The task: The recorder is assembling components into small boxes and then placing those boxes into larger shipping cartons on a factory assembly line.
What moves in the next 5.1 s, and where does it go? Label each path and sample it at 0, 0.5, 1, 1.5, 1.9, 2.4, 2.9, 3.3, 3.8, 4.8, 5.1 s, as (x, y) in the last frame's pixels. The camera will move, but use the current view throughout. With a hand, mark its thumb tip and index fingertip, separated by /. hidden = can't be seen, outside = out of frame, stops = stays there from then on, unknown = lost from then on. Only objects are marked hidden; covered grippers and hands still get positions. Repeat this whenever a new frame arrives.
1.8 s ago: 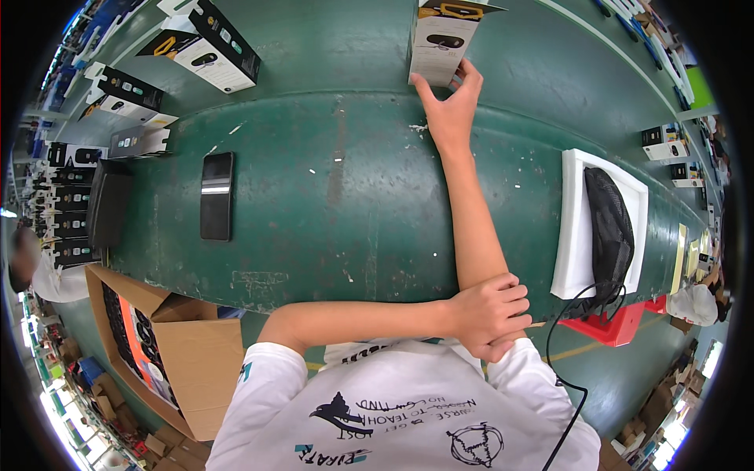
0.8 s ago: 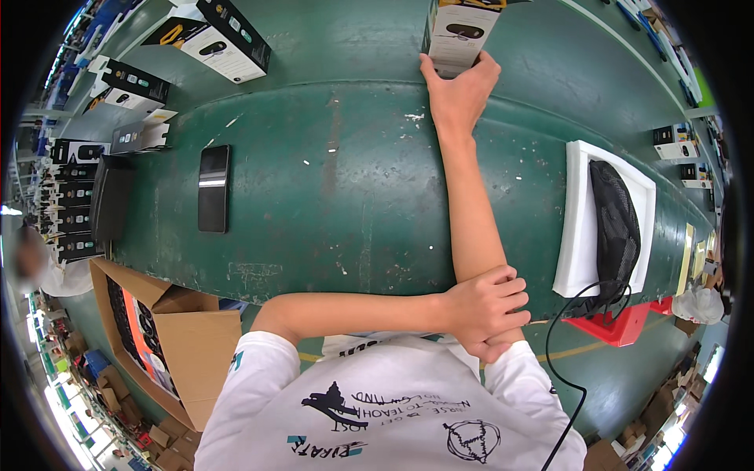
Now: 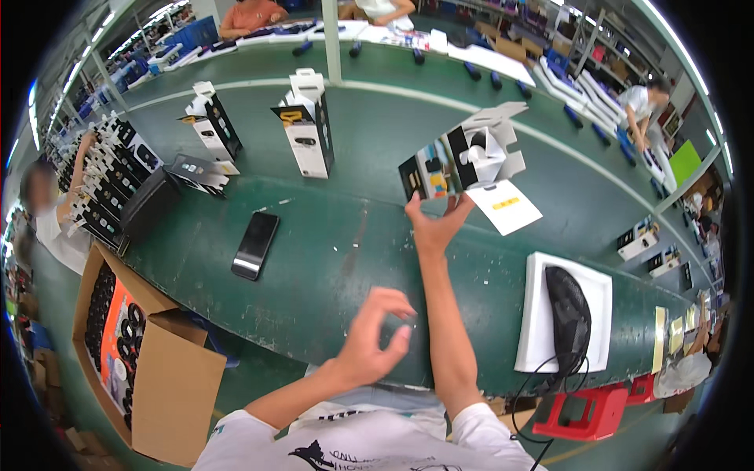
white and black product box with yellow handle: (459, 165) (406, 262) (404, 271) (410, 281) (409, 276) (408, 278) (406, 278) (413, 280) (409, 278) (434, 265) (430, 269)
left hand: (406, 332)/(409, 311) (416, 301)/(365, 224) (375, 296)/(392, 247) (396, 288)/(394, 248) (395, 271)/(393, 244) (375, 289)/(382, 242) (373, 286)/(393, 251) (389, 298)/(374, 240) (388, 282)/(388, 249) (382, 277)/(380, 237) (402, 267)/(418, 237)
right hand: (413, 198)/(456, 181) (372, 290)/(409, 271) (403, 318)/(423, 285) (404, 307)/(416, 271) (420, 287)/(419, 269) (419, 282)/(416, 266) (417, 286)/(414, 270) (388, 325)/(414, 281) (404, 313)/(413, 273) (427, 292)/(439, 256) (418, 299)/(433, 253)

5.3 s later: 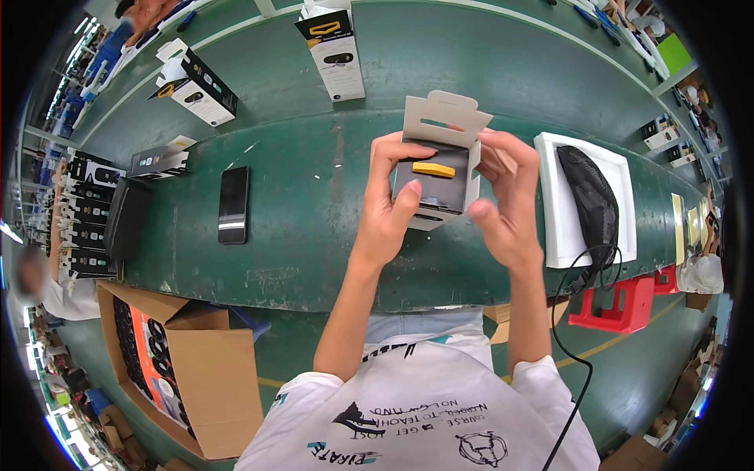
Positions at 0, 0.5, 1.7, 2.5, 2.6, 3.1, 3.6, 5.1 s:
white and black product box with yellow handle: (436, 177) (431, 186) (380, 189) (381, 179) (384, 177) (380, 178) (374, 164) (335, 179)
left hand: (422, 185)/(428, 152) (424, 206)/(394, 157) (394, 227)/(389, 201) (398, 231)/(396, 207) (400, 222)/(398, 201) (405, 227)/(404, 212) (371, 162)/(384, 144) (383, 122)/(391, 115)
right hand: (447, 214)/(458, 158) (443, 201)/(432, 160) (416, 225)/(407, 203) (467, 251)/(466, 235) (481, 235)/(487, 212) (421, 228)/(420, 218) (405, 168)/(405, 148) (408, 133)/(407, 126)

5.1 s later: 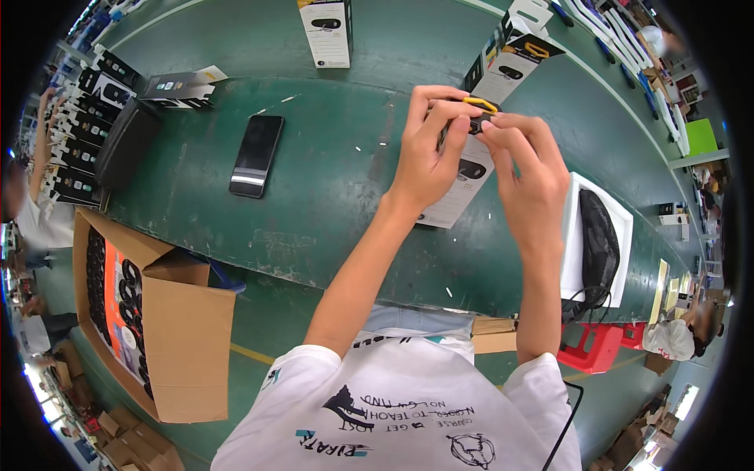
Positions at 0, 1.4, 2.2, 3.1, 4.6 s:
white and black product box with yellow handle: (459, 165) (485, 177) (582, 104) stops
white and black product box with yellow handle: (504, 61) (504, 61) (534, 77) (499, 186) (465, 187)
left hand: (472, 120)/(477, 115) (471, 198)/(468, 174) (392, 278)/(395, 270) (461, 211)/(433, 154) (455, 201)/(448, 161)
right hand: (489, 139)/(495, 133) (470, 206)/(511, 123) (545, 65)/(551, 24) (551, 156)/(542, 124) (505, 192)/(503, 164)

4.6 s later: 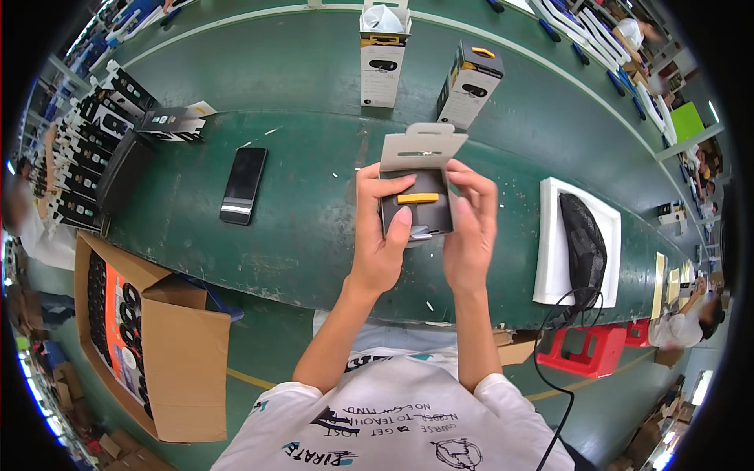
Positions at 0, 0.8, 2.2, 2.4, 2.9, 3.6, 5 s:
white and black product box with yellow handle: (416, 200) (446, 206) (443, 203) (443, 201) (441, 202) (439, 177) (439, 179)
left hand: (412, 215)/(405, 179) (423, 200)/(411, 164) (437, 234)/(435, 205) (438, 230)/(435, 204) (428, 227)/(438, 208) (428, 155)/(442, 140) (451, 168)/(445, 157)
right hand: (463, 202)/(458, 176) (461, 207)/(502, 158) (448, 248)/(452, 212) (448, 231)/(452, 210) (444, 238)/(449, 222) (449, 174)/(457, 159) (450, 174)/(456, 163)

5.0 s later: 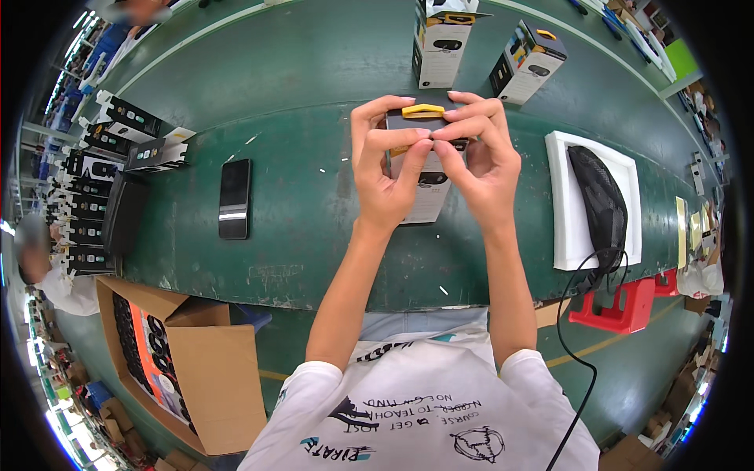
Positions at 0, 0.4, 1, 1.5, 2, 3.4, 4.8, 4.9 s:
white and black product box with yellow handle: (422, 159) (433, 158) (406, 47) (414, 39) stops
white and black product box with yellow handle: (442, 45) (442, 45) (442, 45) (442, 45) (481, 47) (419, 177) (426, 189) (440, 204)
left hand: (433, 143)/(423, 133) (432, 161)/(386, 109) (350, 42)/(324, 19) (356, 58)/(336, 47) (298, 217)/(308, 207) (387, 198)/(353, 150) (387, 200)/(389, 167) (396, 211)/(397, 164)
right hand: (435, 150)/(438, 138) (468, 156)/(468, 133) (555, 216)/(555, 224) (522, 69)/(540, 51) (505, 37)/(509, 14) (418, 193)/(404, 173) (439, 198)/(415, 175) (459, 211)/(423, 180)

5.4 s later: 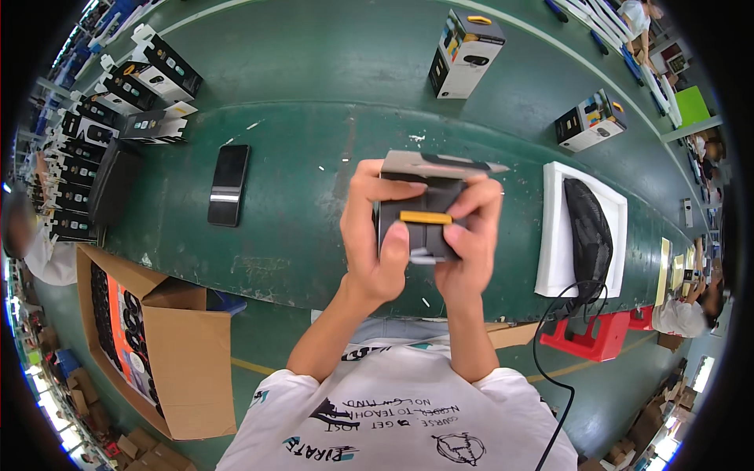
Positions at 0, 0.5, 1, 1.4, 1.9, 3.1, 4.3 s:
white and black product box with yellow handle: (424, 217) (422, 208) (421, 212) (421, 204) (416, 210) (417, 172) (435, 177)
left hand: (405, 226)/(407, 184) (402, 217)/(386, 163) (379, 236)/(410, 222) (417, 236)/(419, 222) (403, 246)/(411, 226) (400, 142)/(410, 125) (408, 201)/(414, 171)
right hand: (450, 233)/(459, 208) (455, 218)/(475, 179) (464, 256)/(440, 226) (422, 244)/(439, 220) (423, 252)/(429, 236) (435, 155)/(429, 145) (404, 225)/(429, 131)

